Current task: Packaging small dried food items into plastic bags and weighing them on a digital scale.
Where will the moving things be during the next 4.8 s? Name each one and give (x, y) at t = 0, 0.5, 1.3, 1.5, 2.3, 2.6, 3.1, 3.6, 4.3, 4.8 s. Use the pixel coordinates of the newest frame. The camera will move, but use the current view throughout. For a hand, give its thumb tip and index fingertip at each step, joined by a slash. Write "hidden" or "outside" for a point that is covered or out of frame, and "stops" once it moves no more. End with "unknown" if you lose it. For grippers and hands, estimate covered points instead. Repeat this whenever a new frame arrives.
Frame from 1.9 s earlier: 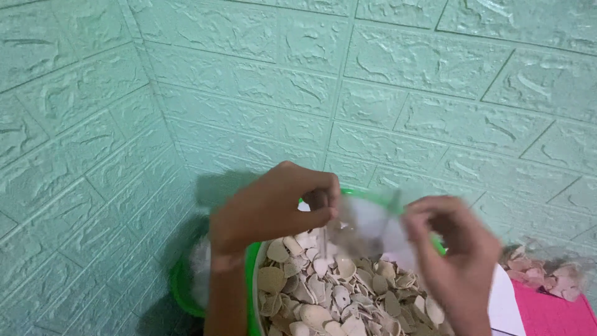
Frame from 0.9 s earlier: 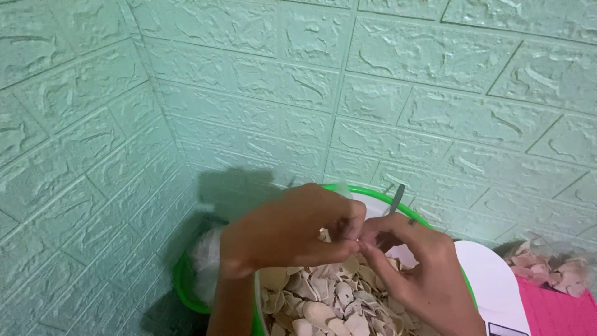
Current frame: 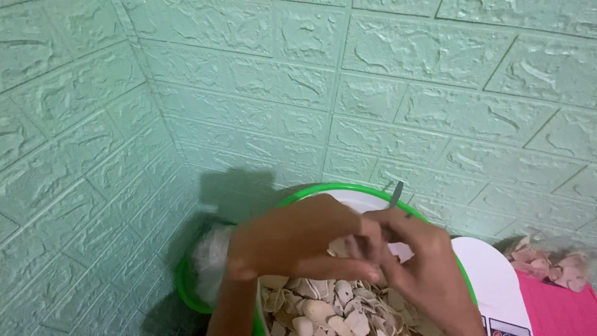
small clear plastic bag: (359, 250) (359, 265) (371, 274) (378, 279) (363, 256) (360, 238) (363, 242) (353, 260) (348, 232) (360, 233)
left hand: (375, 279)/(373, 271) (354, 246)/(352, 250) (365, 279)/(364, 268) (373, 292)/(332, 267) (357, 260)/(341, 257) (342, 236)/(339, 243) (354, 254)/(339, 250) (344, 303)/(389, 235) (335, 263)/(368, 213) (340, 252)/(367, 200)
right hand: (374, 244)/(359, 225) (359, 261)/(361, 232) (350, 266)/(352, 216) (352, 266)/(360, 211) (393, 231)/(383, 219) (387, 249)/(382, 226) (370, 252)/(340, 239) (377, 288)/(324, 273) (400, 242)/(374, 254) (395, 223)/(370, 224)

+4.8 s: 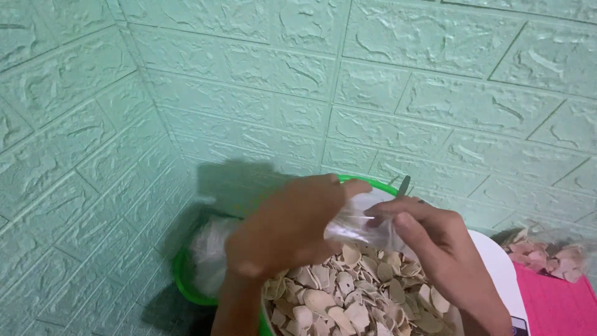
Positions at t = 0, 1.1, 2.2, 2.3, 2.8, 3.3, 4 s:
small clear plastic bag: (362, 226) (355, 223) (356, 228) (362, 235) (357, 235) (336, 200) (344, 202)
left hand: (341, 245)/(369, 192) (308, 291)/(386, 158) (344, 277)/(367, 233) (351, 283)/(371, 237) (328, 262)/(362, 234) (316, 230)/(348, 199) (321, 231)/(346, 203)
right hand: (398, 216)/(371, 217) (387, 249)/(372, 249) (338, 274)/(335, 267) (335, 289)/(323, 248) (362, 257)/(343, 251) (412, 193)/(413, 186) (394, 218)/(386, 192)

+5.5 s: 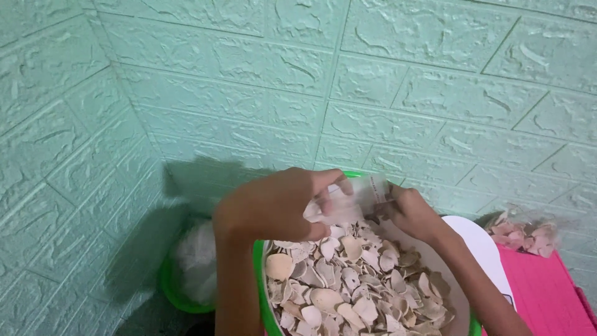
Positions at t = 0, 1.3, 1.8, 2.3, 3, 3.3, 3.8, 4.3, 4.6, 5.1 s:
small clear plastic bag: (345, 200) (340, 197) (339, 197) (340, 197) (339, 195) (338, 195) (331, 185) (329, 172) (320, 167) (329, 165)
metal spoon: (384, 205) (393, 204) (394, 203) (395, 211) (396, 233) (400, 232) (427, 212) hidden (498, 135) (414, 224)
left hand: (321, 233)/(343, 200) (326, 233)/(343, 200) (330, 230)/(318, 224) (330, 230)/(343, 201) (329, 226)/(342, 200) (332, 227)/(342, 199) (324, 227)/(339, 191) (320, 223)/(350, 139) (321, 211)/(351, 181) (325, 214)/(352, 161)
right hand: (386, 207)/(379, 209) (387, 196)/(388, 201) (390, 195)/(389, 199) (381, 208)/(382, 212) (374, 239)/(377, 243) (379, 236)/(378, 238) (403, 184)/(397, 190) (419, 117)/(418, 121) (497, 121)/(504, 120) (396, 210)/(393, 207)

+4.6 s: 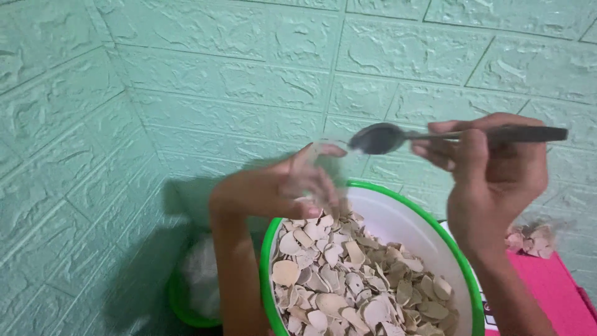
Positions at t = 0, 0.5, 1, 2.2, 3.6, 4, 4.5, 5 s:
small clear plastic bag: (319, 173) (327, 171) (327, 171) (325, 174) (320, 160) (306, 135) (296, 127) (300, 127)
metal spoon: (448, 136) (395, 217) (393, 226) (397, 226) (378, 119) (407, 164) (384, 212) (387, 219)
left hand: (321, 212)/(348, 185) (325, 215)/(348, 167) (330, 217)/(351, 167) (325, 223)/(346, 175) (348, 197)/(320, 133) (322, 173)/(306, 124) (311, 132)/(302, 123) (319, 166)/(316, 138)
right hand: (471, 126)/(477, 125) (393, 213)/(391, 211) (390, 219)/(384, 223) (396, 217)/(395, 223) (384, 108)/(383, 106) (406, 153)/(409, 156) (379, 208)/(381, 214) (381, 217)/(379, 223)

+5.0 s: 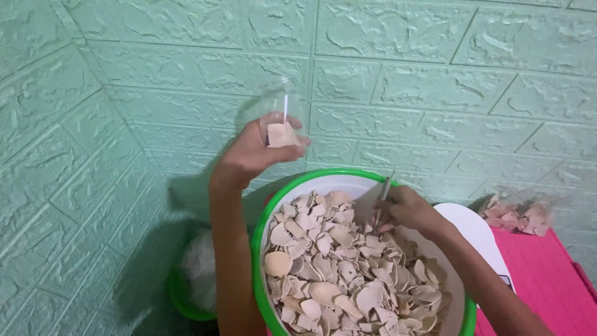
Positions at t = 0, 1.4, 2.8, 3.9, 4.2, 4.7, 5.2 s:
small clear plastic bag: (283, 117) (308, 151) (318, 150) (318, 162) (316, 161) (313, 170) (316, 165)
metal spoon: (380, 205) (373, 92) (377, 211) (377, 207) (381, 210) (385, 166) (362, 112)
left hand: (303, 156)/(300, 128) (308, 187)/(322, 148) (312, 190)/(325, 155) (308, 192)/(320, 165) (307, 193)/(318, 165) (305, 196)/(319, 172) (318, 196)/(330, 157)
right hand: (373, 204)/(371, 210) (378, 82)/(372, 80) (375, 199)/(376, 206) (375, 206)/(372, 211) (381, 202)/(380, 208) (383, 152)/(384, 165) (364, 105)/(356, 109)

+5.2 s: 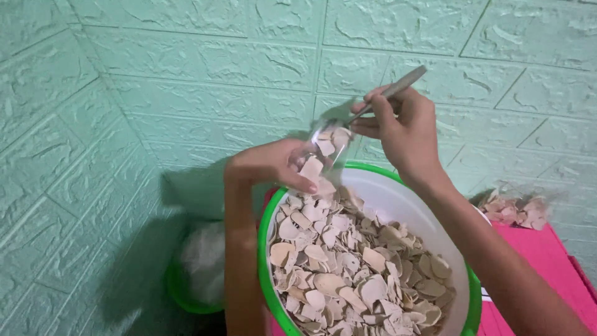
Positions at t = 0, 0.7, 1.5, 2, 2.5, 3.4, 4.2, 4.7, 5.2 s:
small clear plastic bag: (322, 159) (322, 137) (309, 122) (313, 130) (319, 142) (325, 162) (328, 149) (333, 151) (328, 144)
metal spoon: (371, 105) (436, 99) (385, 198) (392, 215) (396, 220) (403, 190) (452, 96) (391, 184) (388, 197)
left hand: (325, 190)/(335, 151) (322, 169)/(334, 140) (319, 163)/(327, 123) (318, 169)/(328, 131) (317, 176)/(332, 143) (317, 190)/(334, 164) (320, 181)/(333, 156) (321, 187)/(338, 155) (320, 182)/(333, 141)
right hand: (373, 98)/(365, 102) (446, 90)/(436, 93) (382, 195)/(382, 198) (390, 202)/(389, 211) (397, 209)/(393, 216) (410, 179)/(406, 190) (461, 87)/(453, 87) (384, 180)/(385, 182) (381, 195)/(384, 205)

